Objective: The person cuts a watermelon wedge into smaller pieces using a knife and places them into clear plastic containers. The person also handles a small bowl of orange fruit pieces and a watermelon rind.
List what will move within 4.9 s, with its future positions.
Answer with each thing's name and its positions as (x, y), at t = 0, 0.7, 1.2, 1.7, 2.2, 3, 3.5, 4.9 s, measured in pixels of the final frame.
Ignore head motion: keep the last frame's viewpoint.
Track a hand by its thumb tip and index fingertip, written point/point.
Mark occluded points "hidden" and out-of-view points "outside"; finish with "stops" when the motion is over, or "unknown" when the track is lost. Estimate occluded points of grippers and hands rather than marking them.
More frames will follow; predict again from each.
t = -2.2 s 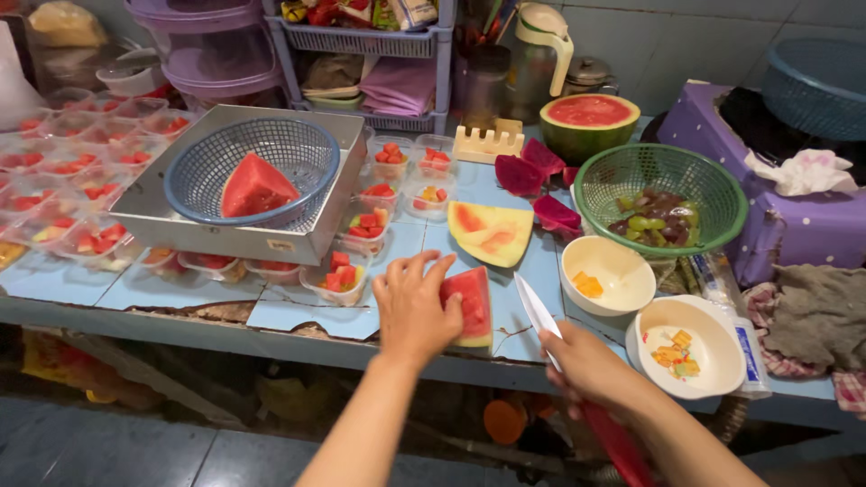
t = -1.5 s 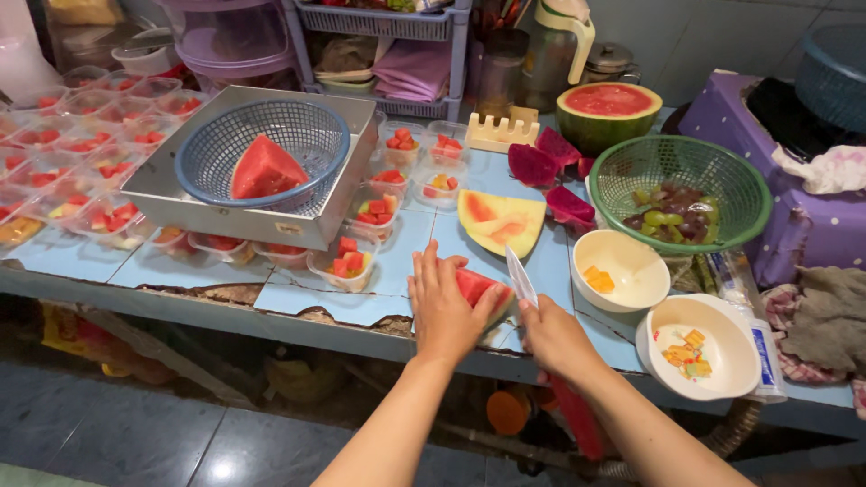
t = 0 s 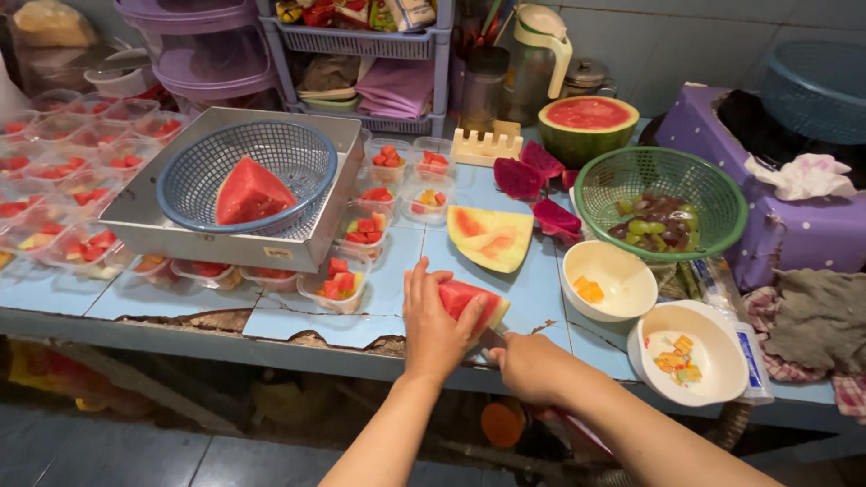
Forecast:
red-handled knife: (541, 386) (504, 340) (557, 409) (529, 419) (518, 388) (501, 343) (529, 334) (494, 272)
watermelon wedge: (470, 306) (472, 310) (470, 308) (468, 304) (466, 294) (428, 242) (419, 261) (449, 229)
left hand: (483, 301)/(446, 276) (482, 300)/(451, 268) (483, 302)/(448, 280) (483, 298)/(447, 279) (494, 313)/(438, 264) (421, 221)/(414, 218) (370, 209)/(421, 225) (440, 180)/(417, 214)
right hand: (492, 348)/(510, 358) (502, 354)/(521, 353) (507, 353)/(517, 377) (488, 363)/(496, 389) (495, 359)/(496, 351) (490, 343)/(495, 348) (480, 304)/(498, 316) (443, 244)/(462, 226)

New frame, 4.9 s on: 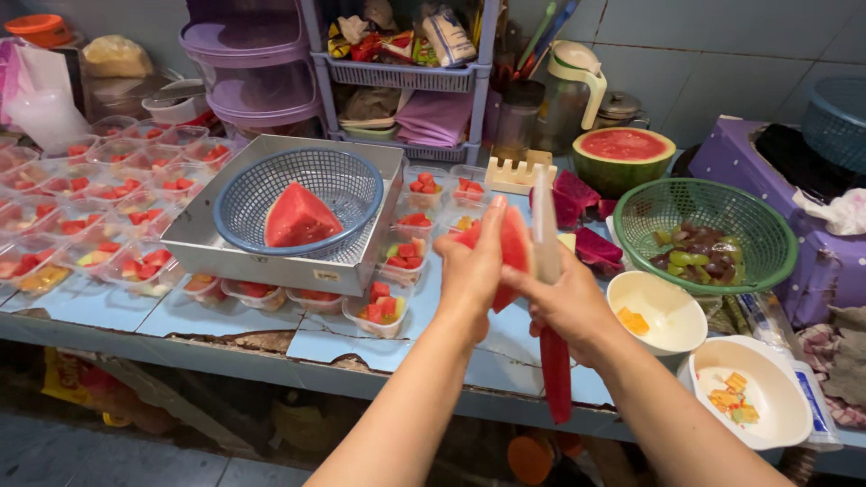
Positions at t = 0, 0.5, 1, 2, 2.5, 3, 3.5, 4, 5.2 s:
red-handled knife: (549, 298) (542, 344) (584, 307) (588, 277) (570, 364) (555, 389) (567, 349) (537, 344) (558, 372)
watermelon wedge: (501, 254) (491, 247) (474, 269) (469, 256) (496, 313) (495, 319) (504, 325) stops
pale watermelon rind: (496, 343) (496, 343) (496, 343) (538, 238) (499, 352) stops
left hand: (497, 206)/(466, 238) (456, 217)/(491, 224) (453, 231)/(476, 233) (449, 219)/(467, 234) (501, 282)/(486, 294) (496, 347)/(475, 291) (499, 338)/(482, 292) (509, 359)/(481, 308) (503, 362)/(475, 310)
right hand: (501, 269)/(515, 252) (525, 239)/(513, 271) (562, 274)/(565, 263) (567, 258)/(571, 255) (548, 327)/(568, 328) (523, 367)/(553, 348) (549, 326)/(566, 307) (531, 358)/(550, 345) (551, 390)/(579, 393)

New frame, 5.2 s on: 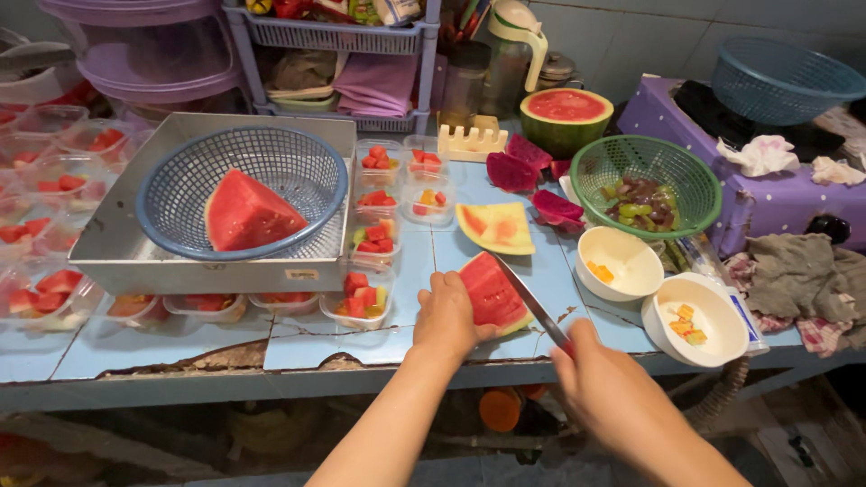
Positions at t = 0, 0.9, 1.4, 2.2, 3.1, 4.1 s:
red-handled knife: (558, 338) (572, 375) (495, 315) (497, 327) (564, 393) (505, 263)
left hand: (493, 336)/(457, 289) (476, 341)/(445, 287) (469, 333)/(443, 291) (469, 327)/(442, 296) (470, 332)/(442, 300) (483, 328)/(456, 265)
right hand: (556, 356)/(579, 355) (574, 400)/(596, 391) (492, 332)/(510, 327) (496, 343)/(517, 336) (573, 419)/(586, 408) (498, 332)/(490, 258)

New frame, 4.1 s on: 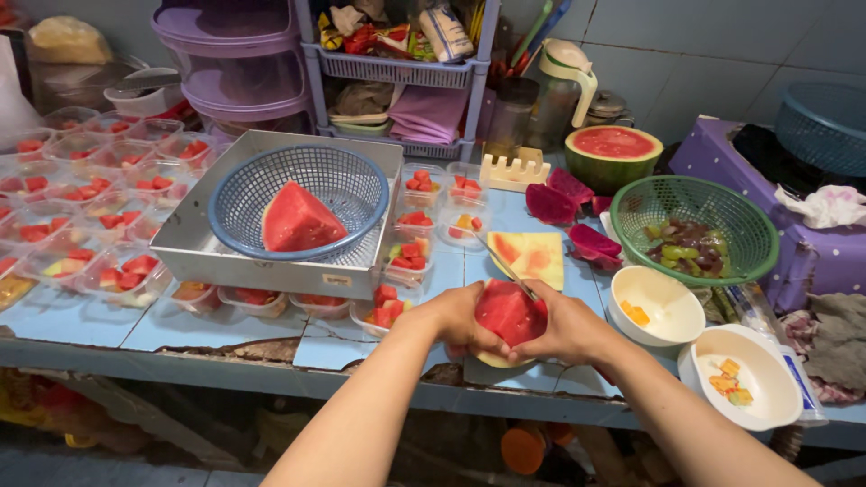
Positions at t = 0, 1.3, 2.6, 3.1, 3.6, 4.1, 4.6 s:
red-handled knife: (528, 291) (426, 175) (380, 204) (570, 256) (576, 297) (602, 263) (559, 284)
watermelon wedge: (510, 314) (372, 153) (312, 206) (330, 207) stops
watermelon wedge: (299, 219) (299, 219) (251, 159) (512, 277) (510, 286) (545, 271) (516, 320)
pale watermelon rind: (501, 358) (501, 358) (501, 358) (501, 358) (501, 358) (533, 329) (520, 367)
left hand: (500, 353)/(481, 288) (354, 175)/(340, 161) (265, 140)/(178, 128) (524, 252)/(455, 232) (519, 258)/(449, 281) (552, 332)/(477, 306) (504, 369)/(447, 285)
right hand: (514, 358)/(514, 285) (393, 135)/(403, 173) (310, 189)/(342, 186) (545, 245)/(551, 258) (534, 294)/(534, 281) (557, 275)/(567, 249) (536, 320)/(525, 274)

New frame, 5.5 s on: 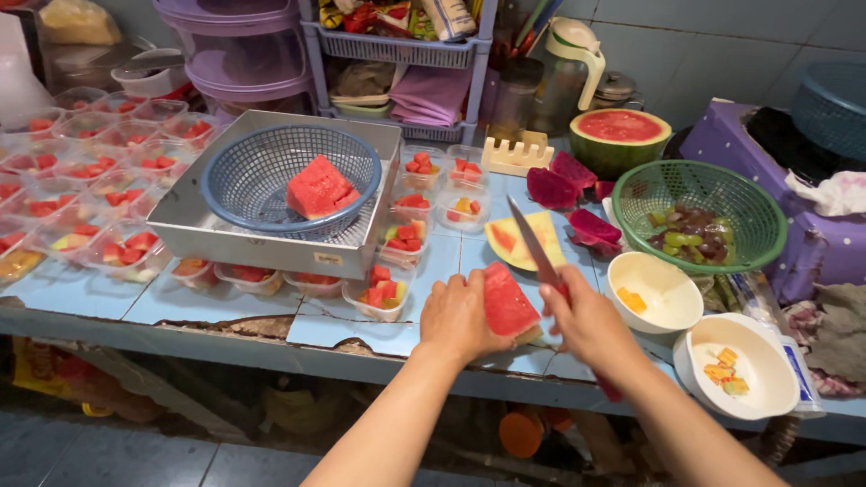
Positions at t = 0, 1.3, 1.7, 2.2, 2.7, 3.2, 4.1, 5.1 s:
red-handled knife: (558, 289) (596, 398) (522, 310) (538, 369) (594, 399) (499, 316) (535, 337) (495, 361)
left hand: (508, 348)/(477, 275) (510, 347)/(478, 290) (514, 346)/(474, 294) (499, 351)/(473, 296) (492, 362)/(458, 298) (496, 349)/(458, 303) (474, 333)/(444, 280) (466, 326)/(451, 300)
right hand: (542, 292)/(549, 293) (604, 421)/(616, 416) (525, 333)/(545, 334) (549, 399)/(561, 389) (607, 433)/(628, 424) (502, 338)/(520, 337) (540, 367)/(559, 365) (496, 381)/(511, 377)

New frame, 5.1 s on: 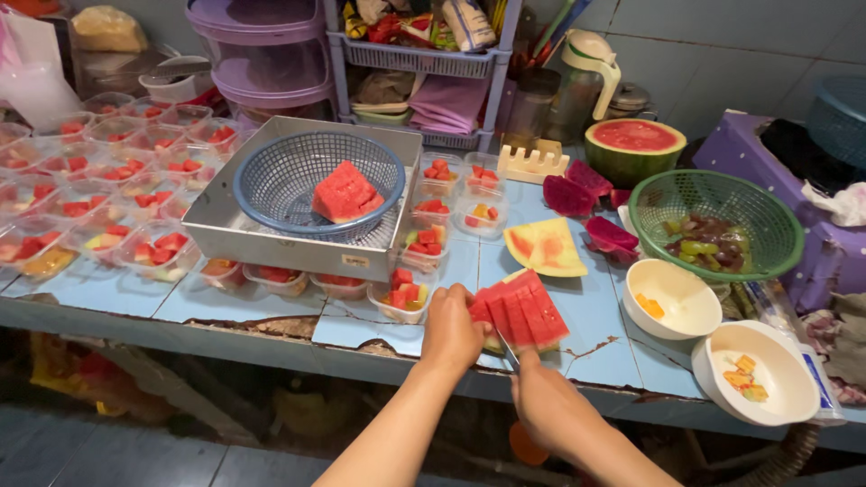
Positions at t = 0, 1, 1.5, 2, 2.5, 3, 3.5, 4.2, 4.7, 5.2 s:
red-handled knife: (514, 361) (554, 291) (601, 346) (590, 298) (552, 235) (368, 198) (552, 186) (619, 263) (649, 254) (799, 386)
watermelon wedge: (521, 311) (527, 306) (530, 308) (545, 293) (508, 225) (318, 175) (339, 186) (347, 179) stops
pale watermelon rind: (521, 346) (521, 346) (521, 346) (521, 346) (521, 346) (521, 346) (521, 346) (475, 300) (494, 308) (641, 400)
watermelon rind with red patches: (544, 248) (544, 248) (544, 248) (544, 248) (544, 248) (544, 248) (544, 248) (556, 239) (577, 227) (675, 347)
left hand: (485, 326)/(469, 301) (505, 358)/(500, 286) (508, 352)/(506, 287) (521, 332)/(525, 273) (491, 251)/(478, 188) (301, 195)/(291, 139) (308, 196)/(306, 139) (477, 312)/(446, 303) (487, 321)/(488, 326) (606, 338)/(606, 336)
right hand: (516, 380)/(529, 377) (518, 341)/(540, 280) (532, 334)/(539, 282) (544, 316)/(546, 265) (509, 236)/(500, 215) (300, 175)/(332, 148) (541, 214)/(565, 191) (594, 258)/(605, 250) (620, 252)/(632, 244) (743, 367)/(736, 355)

